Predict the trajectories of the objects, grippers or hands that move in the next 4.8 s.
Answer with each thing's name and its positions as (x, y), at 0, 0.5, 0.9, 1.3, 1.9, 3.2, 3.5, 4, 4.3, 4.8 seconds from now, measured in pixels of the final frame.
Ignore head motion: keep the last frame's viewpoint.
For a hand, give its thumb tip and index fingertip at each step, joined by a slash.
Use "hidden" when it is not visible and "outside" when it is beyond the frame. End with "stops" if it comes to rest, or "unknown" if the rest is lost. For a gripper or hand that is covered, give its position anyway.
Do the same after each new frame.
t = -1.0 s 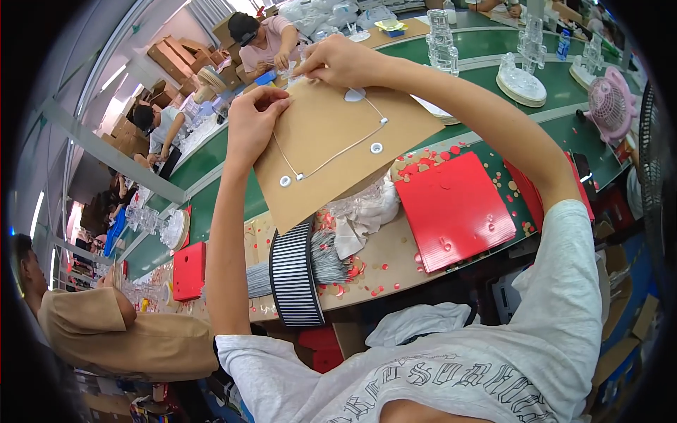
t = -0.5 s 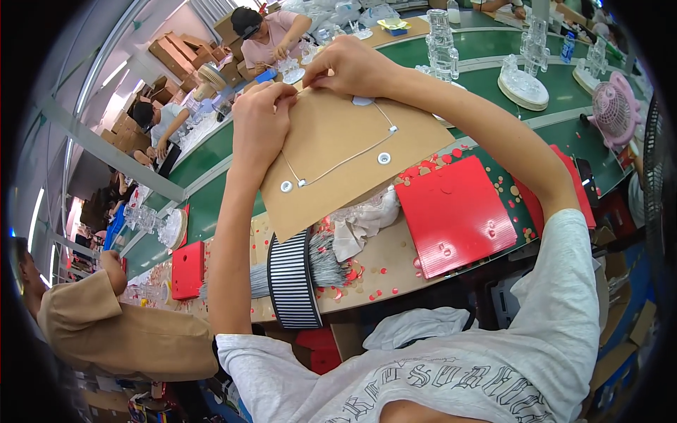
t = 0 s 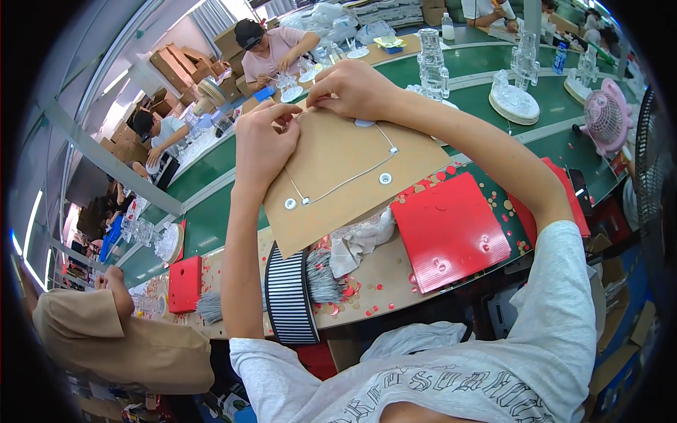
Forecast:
brown cardboard sheet wired to a clear plastic ornament: (342, 167) (343, 164) (346, 168) (350, 165) (339, 168) (329, 155) (327, 148) (335, 141) stops
left hand: (295, 119)/(298, 110) (295, 113)/(294, 110) (293, 115)/(292, 113) (295, 119)/(295, 111) (294, 119)/(287, 124) (294, 116)/(288, 119) (288, 114)/(286, 106) (291, 109)/(289, 104) (290, 108)/(289, 98) (287, 110)/(304, 91)
right hand: (319, 107)/(313, 106) (316, 110)/(310, 106) (308, 110)/(303, 106) (311, 107)/(308, 107) (303, 111)/(302, 111) (299, 104)/(306, 105) (301, 100)/(305, 97) (294, 108)/(314, 97) (305, 104)/(315, 94) (311, 100)/(311, 91)

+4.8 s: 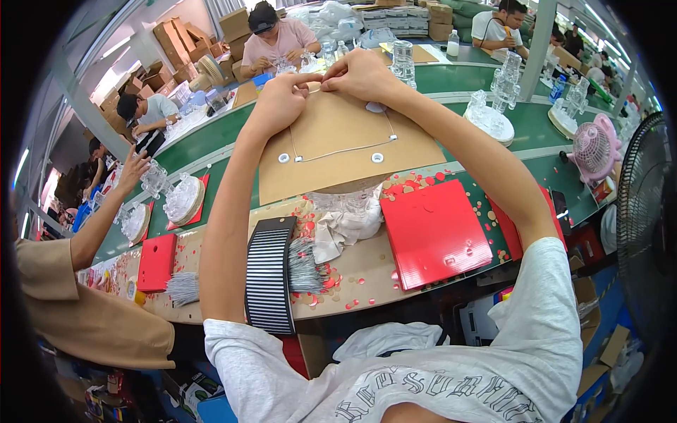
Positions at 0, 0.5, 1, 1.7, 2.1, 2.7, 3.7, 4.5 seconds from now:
brown cardboard sheet wired to a clear plastic ornament: (343, 130) (347, 132) (350, 131) (346, 132) (343, 138) (347, 139) (353, 136) (344, 97)
left hand: (301, 90)/(321, 76) (305, 90)/(320, 78) (304, 88)/(317, 80) (298, 94)/(311, 85) (295, 100)/(307, 92) (303, 103)/(311, 96) (307, 105)/(313, 97) (194, 83)/(199, 66)
right hand: (325, 87)/(326, 79) (329, 86)/(327, 78) (331, 87)/(326, 81) (324, 94)/(320, 92) (321, 96)/(315, 93) (322, 91)/(321, 89) (379, 92)/(374, 90) (358, 145)/(355, 126)

